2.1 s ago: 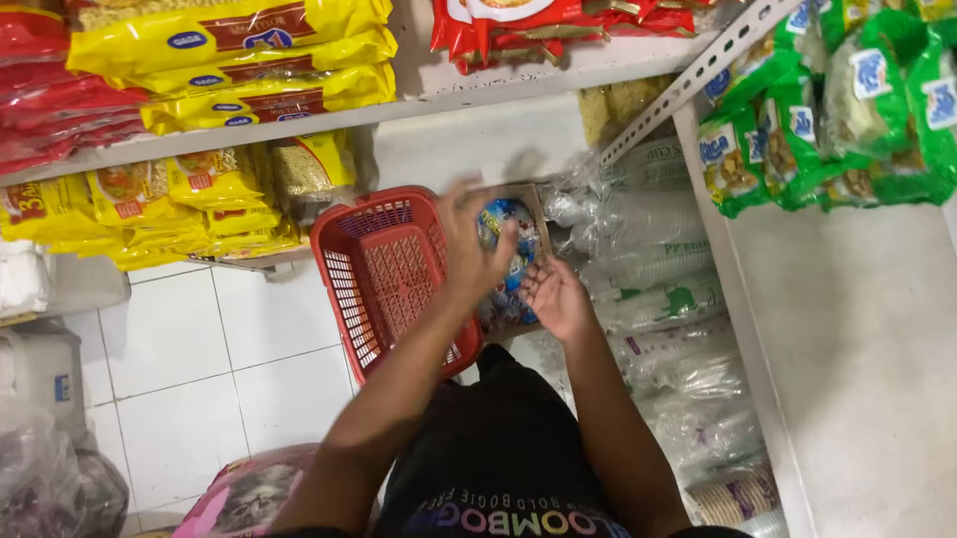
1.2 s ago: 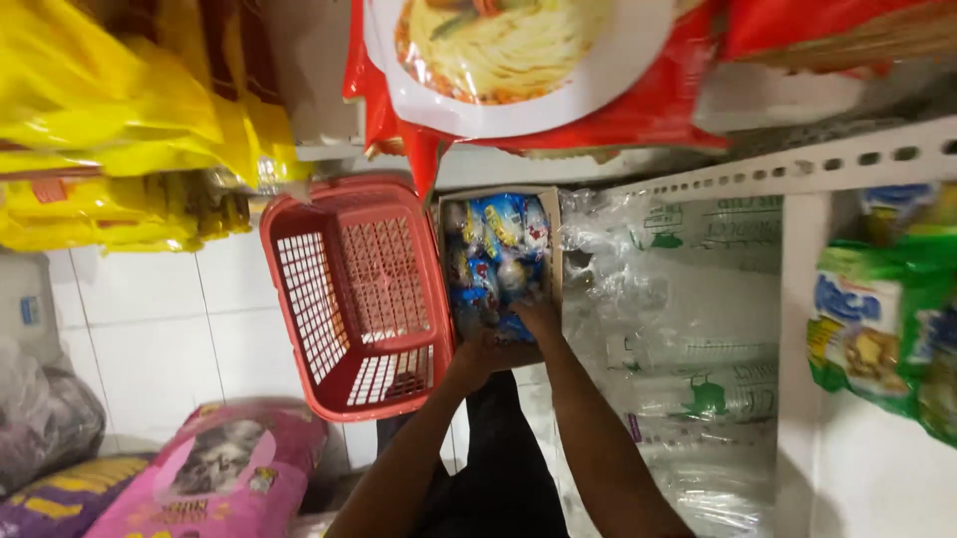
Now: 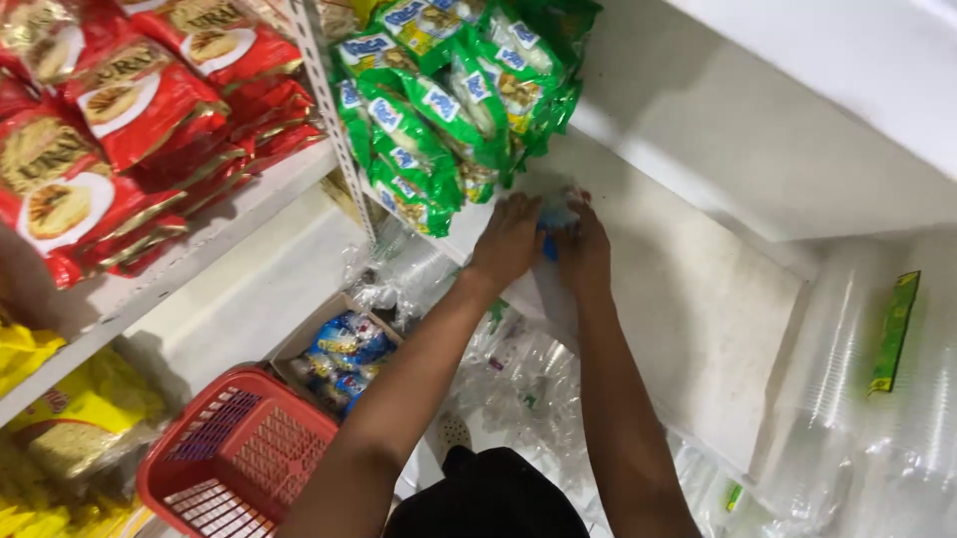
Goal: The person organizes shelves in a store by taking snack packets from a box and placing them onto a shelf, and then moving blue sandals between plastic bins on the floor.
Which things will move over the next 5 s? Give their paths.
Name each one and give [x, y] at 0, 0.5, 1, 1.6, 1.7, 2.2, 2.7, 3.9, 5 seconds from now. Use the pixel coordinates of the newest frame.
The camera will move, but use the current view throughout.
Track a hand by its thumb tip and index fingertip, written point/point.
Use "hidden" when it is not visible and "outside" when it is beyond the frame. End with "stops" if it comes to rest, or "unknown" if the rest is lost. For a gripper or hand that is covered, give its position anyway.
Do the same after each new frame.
blue and red snack packet: [559, 218] [555, 176] stops
blue and red snack packet: hidden hidden hidden hidden hidden [402, 384] [481, 329] [544, 193] [544, 193]
left hand: [544, 238]/[542, 202] [469, 310]/[472, 293] [387, 439]/[385, 428] [368, 402]/[370, 401] [368, 405]/[370, 397] [356, 413]/[357, 401] [456, 364]/[453, 322] [476, 310]/[470, 283] [373, 401]/[371, 398]
right hand: [564, 229]/[573, 200] [583, 227]/[587, 207] [415, 412]/[412, 414] [387, 383]/[393, 354] [387, 377]/[392, 347] [392, 395]/[395, 370] [464, 388]/[480, 342] [495, 280]/[494, 248] [360, 378]/[364, 358]

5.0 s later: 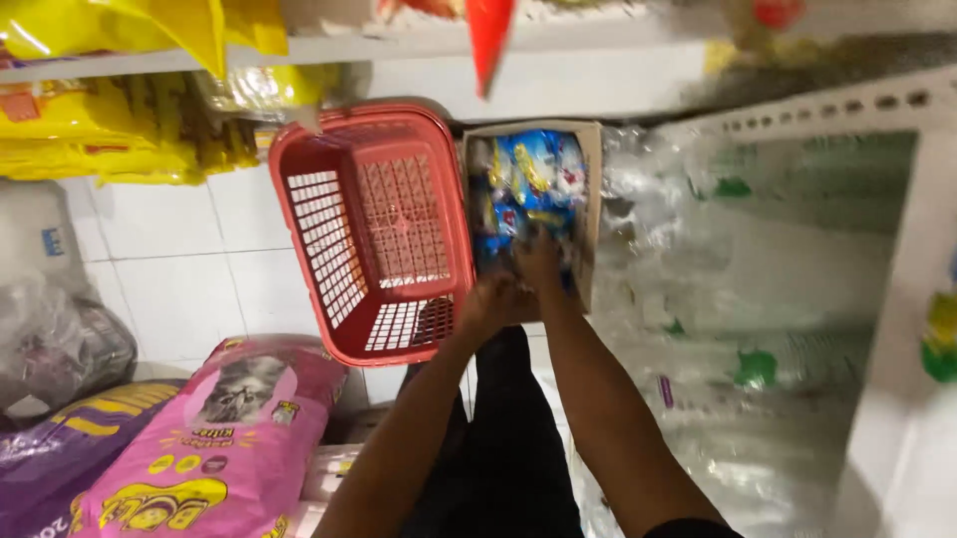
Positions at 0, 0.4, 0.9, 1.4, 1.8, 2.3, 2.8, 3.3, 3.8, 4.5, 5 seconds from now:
blue and red snack packet: hidden hidden [530, 333] [915, 500] outside outside outside stops
blue and red snack packet: hidden hidden hidden hidden hidden hidden hidden hidden hidden [525, 296] [537, 428]
left hand: [513, 285]/[512, 279] [509, 305]/[511, 298] [519, 383]/[527, 349] outside outside outside [665, 406]/[675, 396] [485, 327]/[489, 317] [491, 304]/[494, 293] [478, 362]/[471, 330] [525, 484]/[542, 451]
right hand: [514, 237]/[533, 218] [516, 248]/[529, 241] [548, 391]/[545, 366] outside outside outside [711, 513]/[687, 493] [551, 331]/[544, 327] [504, 269]/[511, 244] [528, 312]/[533, 293] outside/[554, 490]

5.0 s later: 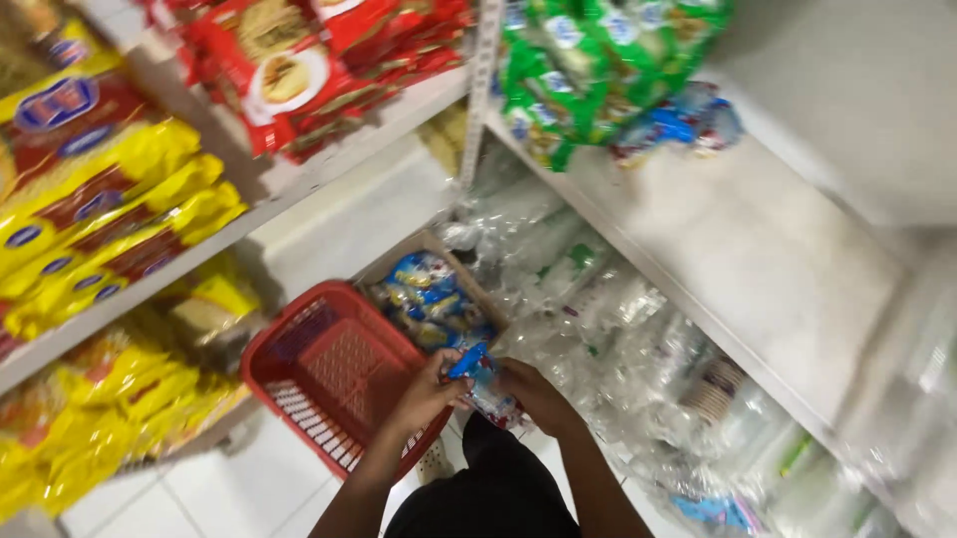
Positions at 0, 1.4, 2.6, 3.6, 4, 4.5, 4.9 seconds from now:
blue and red snack packet: [483, 383] [676, 145] hidden [678, 155] stops
blue and yellow snack packet: hidden hidden hidden [469, 345] [504, 349] [721, 244] [762, 146]
left hand: [469, 382]/[467, 361] [686, 165]/[700, 128] [397, 382]/[391, 373] [429, 365]/[424, 356] [505, 357]/[489, 324] [713, 252]/[729, 210] [781, 185]/[790, 156]
right hand: [496, 379]/[485, 370] [709, 173]/[718, 172] [443, 347]/[442, 348] [463, 337]/[459, 335] [515, 341]/[506, 341] [747, 242]/[726, 250] [781, 145]/[771, 170]

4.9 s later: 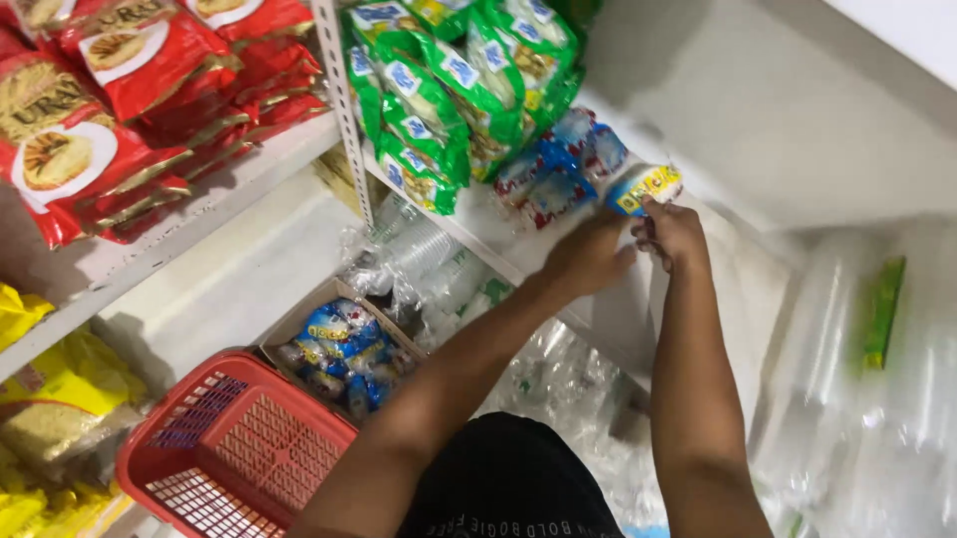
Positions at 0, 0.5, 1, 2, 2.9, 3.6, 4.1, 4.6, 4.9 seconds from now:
blue and yellow snack packet: [644, 188] [656, 207] [631, 187] stops
blue and red snack packet: hidden hidden hidden hidden [344, 431] [559, 301] [573, 232] [590, 225] [590, 225]
left hand: [635, 251]/[638, 220] [489, 289]/[493, 269] [268, 487]/[267, 464] [287, 476]/[285, 470] [294, 453]/[294, 436] [542, 342]/[541, 326] [571, 254]/[541, 262] [373, 353]/[376, 349] [333, 437]/[333, 429]
right hand: [645, 197]/[641, 223] [652, 233]/[650, 237] [319, 435]/[318, 441] [303, 406]/[327, 389] [361, 437]/[361, 445] [584, 303]/[592, 277] [602, 232]/[614, 209] [439, 344]/[436, 343] [355, 415]/[354, 422]

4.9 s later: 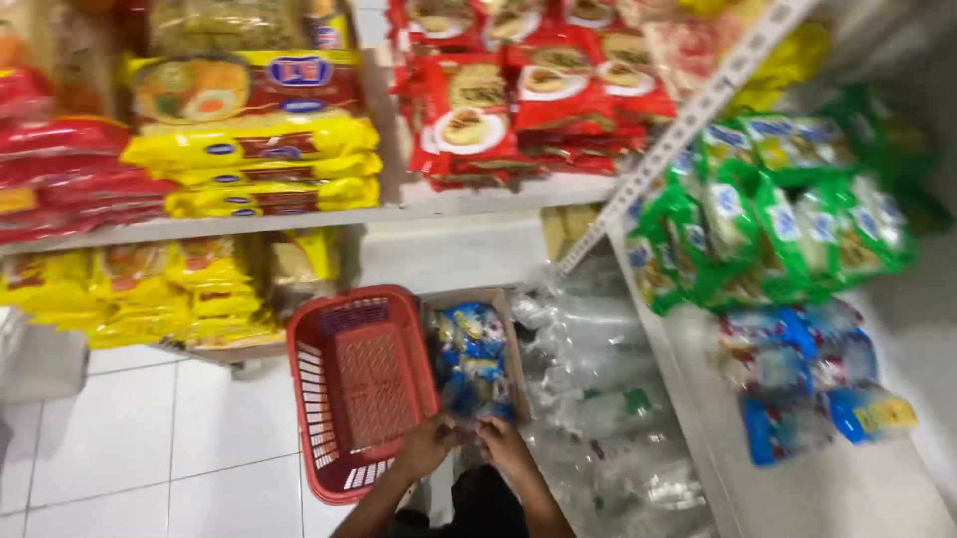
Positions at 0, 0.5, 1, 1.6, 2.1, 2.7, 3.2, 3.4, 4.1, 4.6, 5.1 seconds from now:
blue and yellow snack packet: hidden hidden hidden [487, 405] [654, 462] outside [924, 447] [929, 447] [929, 478] stops
left hand: [457, 438]/[457, 431] [477, 416]/[469, 395] [473, 405]/[456, 384] [484, 432]/[471, 398] [642, 478]/[656, 439] [931, 537]/outside [894, 458]/[925, 433] [911, 467]/[943, 443] [768, 473]/[786, 457] [513, 442]/[512, 433] [503, 412]/[502, 403]
right hand: [478, 432]/[472, 437] [463, 410]/[467, 405] [458, 384]/[461, 372] [490, 401]/[493, 385] [647, 476]/[679, 464] outside [939, 431]/[949, 449] [938, 427]/[952, 451] [944, 499]/outside [547, 456]/[541, 457] [514, 378]/[524, 365]

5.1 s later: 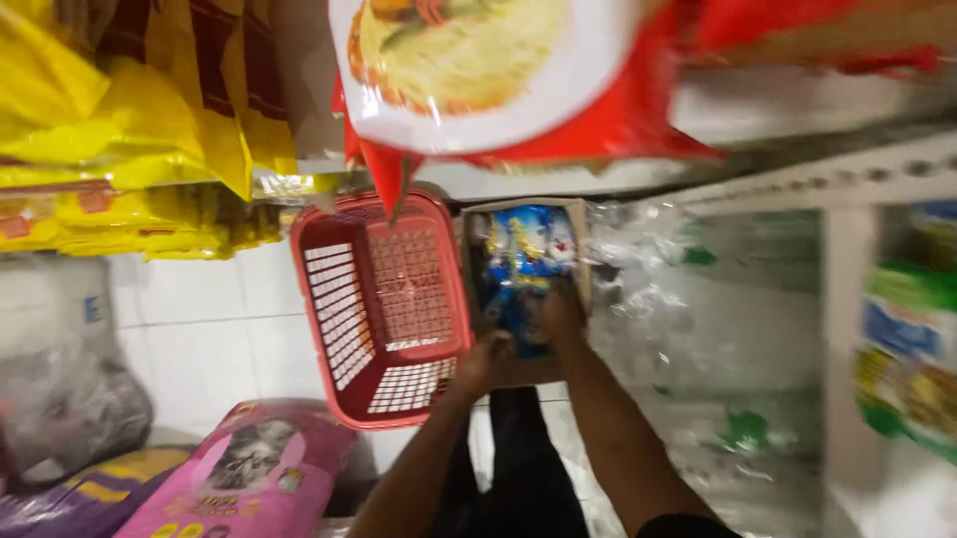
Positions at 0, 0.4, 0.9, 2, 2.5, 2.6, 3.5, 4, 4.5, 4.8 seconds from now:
blue and yellow snack packet: hidden hidden [517, 330] outside outside outside outside stops
left hand: [508, 349]/[509, 336] [509, 363]/[512, 351] [497, 380]/[494, 358] outside outside outside outside outside [537, 401]/[544, 386] [494, 335]/[494, 330]
right hand: [534, 295]/[549, 279] [522, 301]/[539, 283] [532, 347]/[532, 344] outside outside outside outside outside [692, 533]/[678, 522] [514, 328]/[519, 316]

